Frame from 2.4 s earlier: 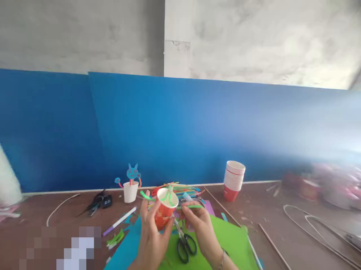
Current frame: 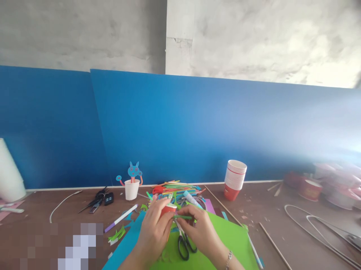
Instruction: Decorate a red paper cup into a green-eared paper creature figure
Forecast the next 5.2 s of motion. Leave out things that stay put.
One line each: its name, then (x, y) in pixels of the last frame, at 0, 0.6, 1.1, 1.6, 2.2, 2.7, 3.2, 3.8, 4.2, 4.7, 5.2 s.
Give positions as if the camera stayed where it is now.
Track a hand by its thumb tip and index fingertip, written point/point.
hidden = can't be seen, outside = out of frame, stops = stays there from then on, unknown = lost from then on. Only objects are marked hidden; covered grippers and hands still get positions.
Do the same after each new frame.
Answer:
red paper cup with green straws: (167, 214) (170, 219) (170, 229) (172, 232) (172, 227) (178, 206) (175, 206) (181, 231) (180, 235) (179, 235) (181, 241)
left hand: (169, 215)/(175, 214) (173, 217)/(179, 218) (171, 215)/(175, 217) (172, 217)/(177, 218) (169, 209)/(168, 213) (158, 199)/(155, 201) (161, 198)/(163, 197) (175, 210)/(174, 212) (175, 211)/(174, 215) (172, 209)/(171, 213) (175, 212)/(172, 216)
right hand: (178, 219)/(175, 217) (182, 224)/(177, 225) (177, 211)/(182, 216) (176, 214)/(181, 222) (173, 235)/(171, 206) (180, 213)/(175, 202) (185, 203)/(182, 205) (183, 216)/(178, 215) (181, 221)/(176, 222) (178, 223)/(175, 216) (180, 225)/(177, 221)

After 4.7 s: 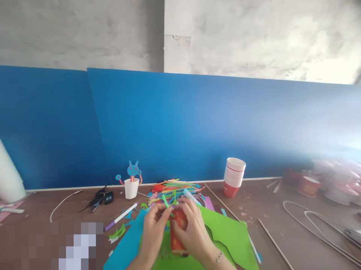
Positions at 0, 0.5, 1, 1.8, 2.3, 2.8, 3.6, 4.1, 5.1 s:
red paper cup with green straws: (179, 232) (181, 238) (182, 238) (181, 237) (182, 236) (182, 236) (182, 242) (188, 245) (190, 248)
left hand: (172, 208)/(171, 211) (174, 210)/(172, 214) (176, 213)/(174, 217) (177, 213)/(174, 217) (178, 217)/(177, 219) (176, 211)/(175, 215) (176, 212)/(174, 216) (178, 212)/(175, 220) (176, 210)/(172, 221)
right hand: (178, 221)/(174, 214) (180, 223)/(176, 219) (182, 224)/(178, 221) (183, 220)/(179, 217) (183, 220)/(177, 215) (182, 219)/(177, 215) (180, 219)/(176, 222) (181, 218)/(179, 226) (179, 223)/(179, 229)

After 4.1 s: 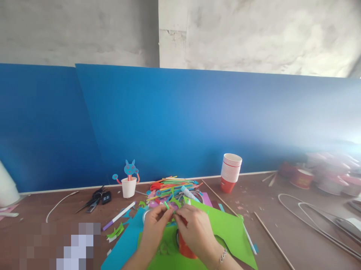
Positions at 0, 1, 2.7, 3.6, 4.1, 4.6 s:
red paper cup with green straws: (186, 241) (187, 244) (171, 212) (170, 214) (168, 213) (170, 219)
left hand: (175, 209)/(172, 217) (174, 207)/(170, 218) (179, 222)/(169, 194) (173, 220)/(175, 198) (159, 199)/(163, 191) (165, 200)/(167, 198)
right hand: (178, 214)/(176, 223) (177, 219)/(177, 226) (176, 213)/(173, 211) (188, 193)/(183, 194) (180, 203)/(183, 210) (183, 206)/(181, 212)

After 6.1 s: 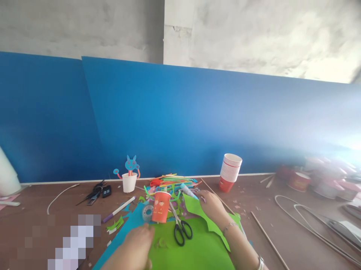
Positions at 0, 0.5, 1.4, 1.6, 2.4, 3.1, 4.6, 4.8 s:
small green paper cutout: hidden hidden (168, 235) (173, 228) (158, 207) (171, 208) hidden hidden
green paper sheet with cut edge: (206, 218) (206, 216) (199, 231) stops
thin white tape roll: hidden hidden (190, 202) (190, 201) (187, 197) (184, 193) stops
right hand: (202, 199)/(193, 193) (197, 200)/(190, 196) (202, 205)/(194, 204) (196, 204)/(191, 204) unknown

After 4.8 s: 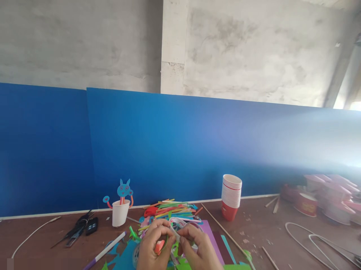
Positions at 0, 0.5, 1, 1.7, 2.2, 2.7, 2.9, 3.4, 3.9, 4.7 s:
red paper cup with green straws: (160, 246) (160, 246) (154, 252) (149, 253) (149, 260) (149, 266) (149, 258) (155, 263) (153, 263) outside
small green paper cutout: hidden (162, 250) (142, 220) (148, 225) (139, 219) (146, 225) (148, 221) (150, 226) stops
thin white tape roll: (184, 224) (186, 225) (192, 229) (200, 247) stops
left hand: (173, 233)/(174, 240) (175, 236)/(175, 244) (156, 216)/(156, 219) (163, 228)/(163, 227) (146, 216)/(147, 216) (149, 226)/(151, 223) (153, 226)/(152, 222) (158, 229)/(155, 227) (160, 231)/(155, 228) (165, 225)/(155, 230)
right hand: (177, 237)/(176, 244) (177, 233)/(178, 242) (196, 244)/(191, 248) (166, 224)/(165, 230) (164, 223)/(161, 215) (170, 245)/(161, 218) (168, 242)/(160, 218) (164, 224)/(166, 229) stops

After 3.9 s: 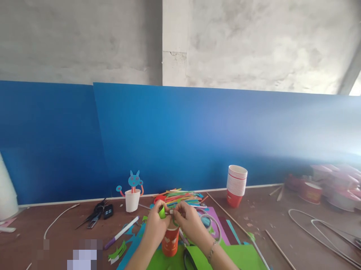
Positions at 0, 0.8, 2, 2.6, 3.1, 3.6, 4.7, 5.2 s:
red paper cup with green straws: (170, 239) (173, 246) (172, 243) (174, 236) (175, 247) (177, 241) (169, 223) (170, 224)
small green paper cutout: (162, 213) (161, 212) (162, 214) (161, 211) (160, 211) (162, 212) (169, 215) (170, 217)
left hand: (170, 216)/(166, 213) (176, 210)/(167, 215) (173, 218)/(167, 215) (174, 211)/(166, 213) (174, 210)/(166, 214) (174, 214)/(168, 212) (170, 212)/(172, 211) (171, 215)/(175, 214)

